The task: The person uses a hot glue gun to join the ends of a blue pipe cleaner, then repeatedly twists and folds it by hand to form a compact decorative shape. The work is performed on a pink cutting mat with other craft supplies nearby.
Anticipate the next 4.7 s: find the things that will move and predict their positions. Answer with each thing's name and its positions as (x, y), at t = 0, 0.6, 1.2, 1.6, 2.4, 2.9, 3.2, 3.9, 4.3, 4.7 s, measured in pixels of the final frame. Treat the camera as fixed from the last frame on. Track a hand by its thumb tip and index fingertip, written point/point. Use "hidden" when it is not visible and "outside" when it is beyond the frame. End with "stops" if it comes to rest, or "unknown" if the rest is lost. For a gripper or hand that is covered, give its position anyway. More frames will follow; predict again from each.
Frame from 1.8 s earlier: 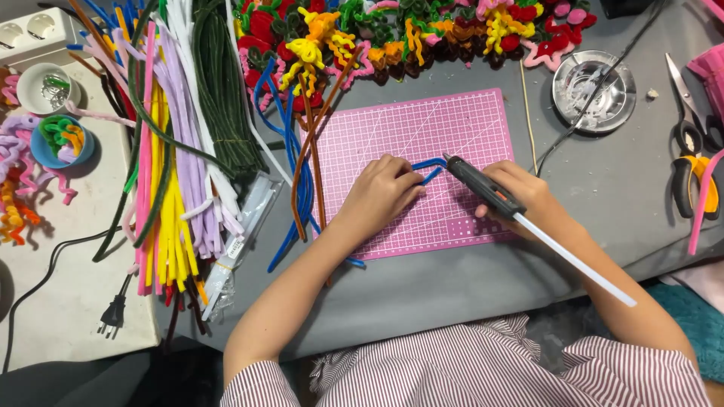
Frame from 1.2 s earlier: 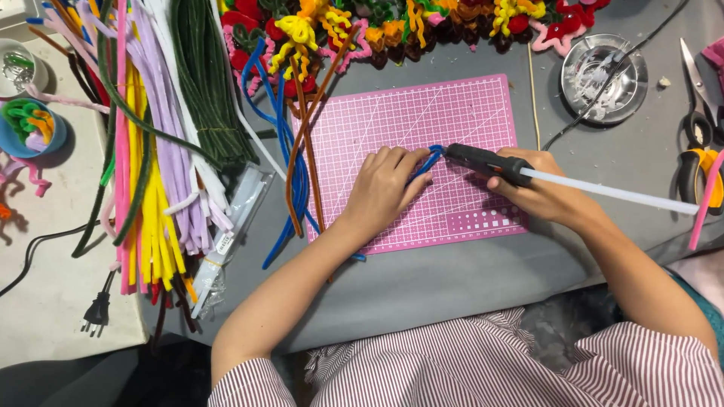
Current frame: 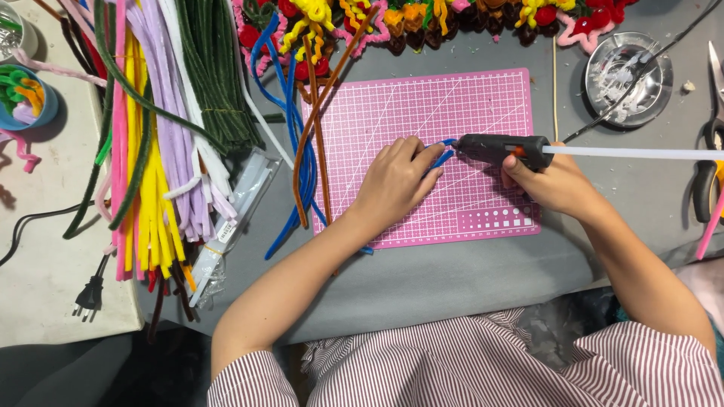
black hot glue gun: (508, 150) (509, 149) (513, 151) (647, 102) (665, 117) stops
left hand: (440, 169)/(440, 149) (439, 168)/(440, 147) (438, 168)/(439, 146) (436, 159)/(438, 143) (441, 163)/(438, 158) (454, 174)/(449, 153) (452, 168)/(449, 152) (441, 153)/(446, 154) (442, 156)/(445, 148) (440, 150)/(440, 144)
right hand: (496, 150)/(522, 184) (505, 151)/(520, 189) (506, 157)/(524, 188) (620, 123)/(647, 121) (451, 176)/(460, 162) (465, 156)/(470, 151) (462, 156)/(465, 151) (461, 158)/(457, 150) (462, 161)/(456, 153) (456, 163)/(453, 153)

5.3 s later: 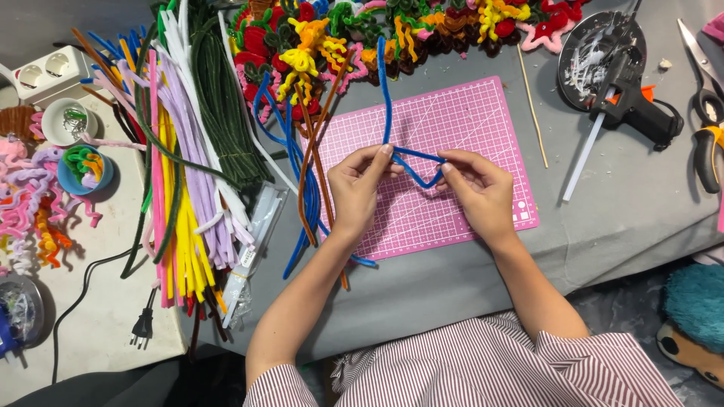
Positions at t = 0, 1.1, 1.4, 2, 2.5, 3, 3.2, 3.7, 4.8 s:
right hand: (446, 164)/(440, 150) (436, 165)/(433, 153) (409, 141)/(403, 142) (414, 161)/(407, 158) (418, 154)/(409, 150) (416, 152)/(407, 150) (406, 164)/(402, 159) (395, 174)/(395, 173) (412, 162)/(403, 161)

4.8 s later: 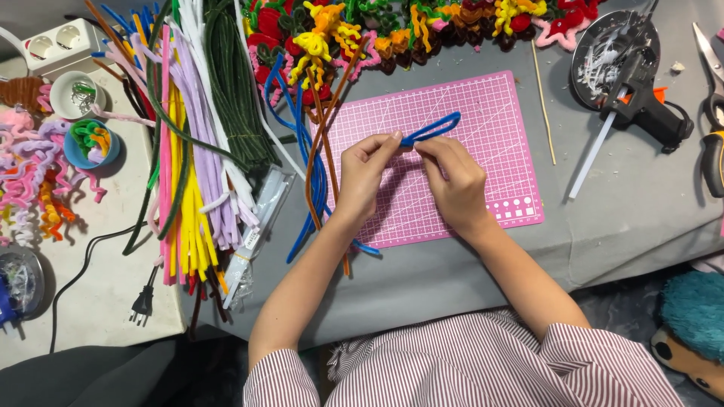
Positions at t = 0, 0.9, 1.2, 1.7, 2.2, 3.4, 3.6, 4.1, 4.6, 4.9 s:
blue pipe cleaner with loop: (419, 136) (417, 141) (415, 143) (423, 136) (421, 134) (417, 160) (409, 144) (423, 149) (436, 148) (435, 150)
left hand: (397, 134)/(403, 135) (409, 153)/(414, 155) (407, 152)/(412, 157) (402, 130)/(417, 131) (409, 142)/(413, 138) (410, 171)/(414, 171) (399, 155)/(405, 152) (405, 155)/(415, 155) (422, 160)/(422, 147) (422, 159)/(426, 150)
right hand: (423, 149)/(415, 148) (427, 152)/(419, 154) (428, 152)/(421, 154) (428, 144)/(426, 143) (424, 147)/(424, 141) (422, 157)/(413, 150) (424, 159)/(410, 155) (426, 165)/(423, 153) (428, 153)/(427, 144) (424, 154)/(426, 146)

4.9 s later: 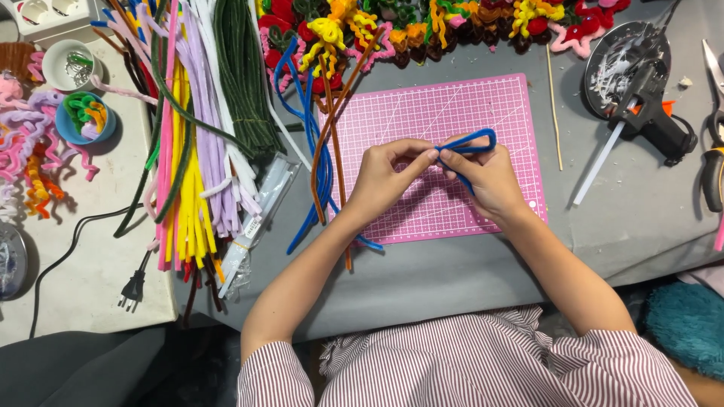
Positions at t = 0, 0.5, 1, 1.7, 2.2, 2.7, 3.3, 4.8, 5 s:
blue pipe cleaner with loop: (449, 147) (451, 148) (447, 145) (451, 168) (433, 137) (436, 139) (447, 136) (438, 149) (436, 151)
left hand: (437, 155)/(442, 146) (440, 158)/(443, 148) (434, 151)/(436, 144) (436, 172)/(441, 168) (420, 149)/(425, 149) (420, 143)/(426, 145) (436, 153)/(441, 146) (430, 150)/(433, 144) (429, 151)/(432, 142)
right hand: (436, 150)/(439, 143) (438, 154)/(443, 145) (435, 151)/(439, 139) (451, 155)/(441, 139) (436, 162)/(428, 153) (447, 158)/(441, 145) (448, 146)/(443, 146) (433, 157)/(436, 160) (430, 161)/(437, 156)

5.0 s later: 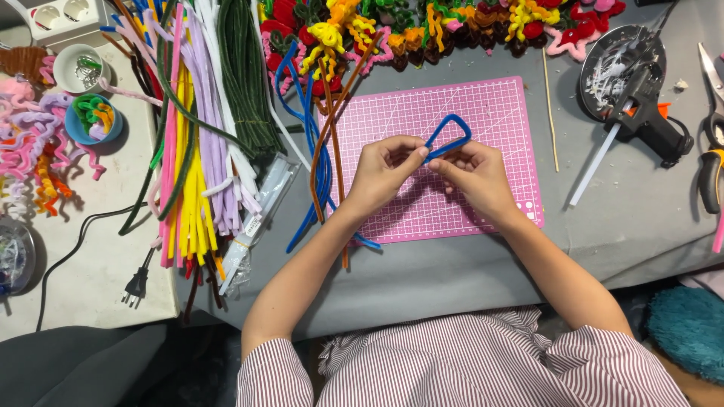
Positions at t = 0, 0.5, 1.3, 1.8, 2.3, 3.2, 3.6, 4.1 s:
blue pipe cleaner with loop: (434, 150) (449, 172) (422, 165) (428, 138) (427, 139) (425, 139) (438, 137) (445, 138)
left hand: (427, 150)/(431, 142) (436, 181)/(434, 147) (422, 155)/(428, 147) (422, 144)/(425, 136) (424, 146)/(425, 135) (422, 147)/(428, 138) (435, 152)/(430, 132) (430, 157)/(425, 143)
right hand: (428, 161)/(435, 156) (442, 163)/(432, 152) (432, 155)/(422, 152) (436, 146)/(450, 143) (434, 147)/(446, 141) (425, 147)/(464, 124) (446, 138)/(479, 125) (434, 142)/(438, 134)

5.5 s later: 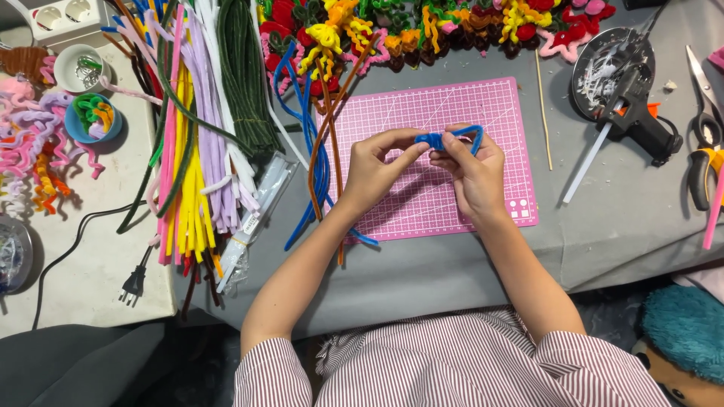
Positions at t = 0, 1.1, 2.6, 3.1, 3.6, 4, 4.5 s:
blue pipe cleaner with loop: (439, 140) (433, 148) (277, 61) (312, 78) (328, 72) (419, 129) (410, 90)
long blue pipe cleaner: hidden hidden (298, 141) (335, 30) (399, 75) (470, 125) hidden
left hand: (426, 146)/(425, 129) (421, 146)/(425, 146) (270, 76)/(279, 72) (303, 85)/(314, 91) (323, 89)/(330, 88) (420, 141)/(416, 125) (404, 103)/(409, 88)
right hand: (448, 137)/(449, 130) (436, 141)/(431, 139) (297, 81)/(284, 78) outside unknown

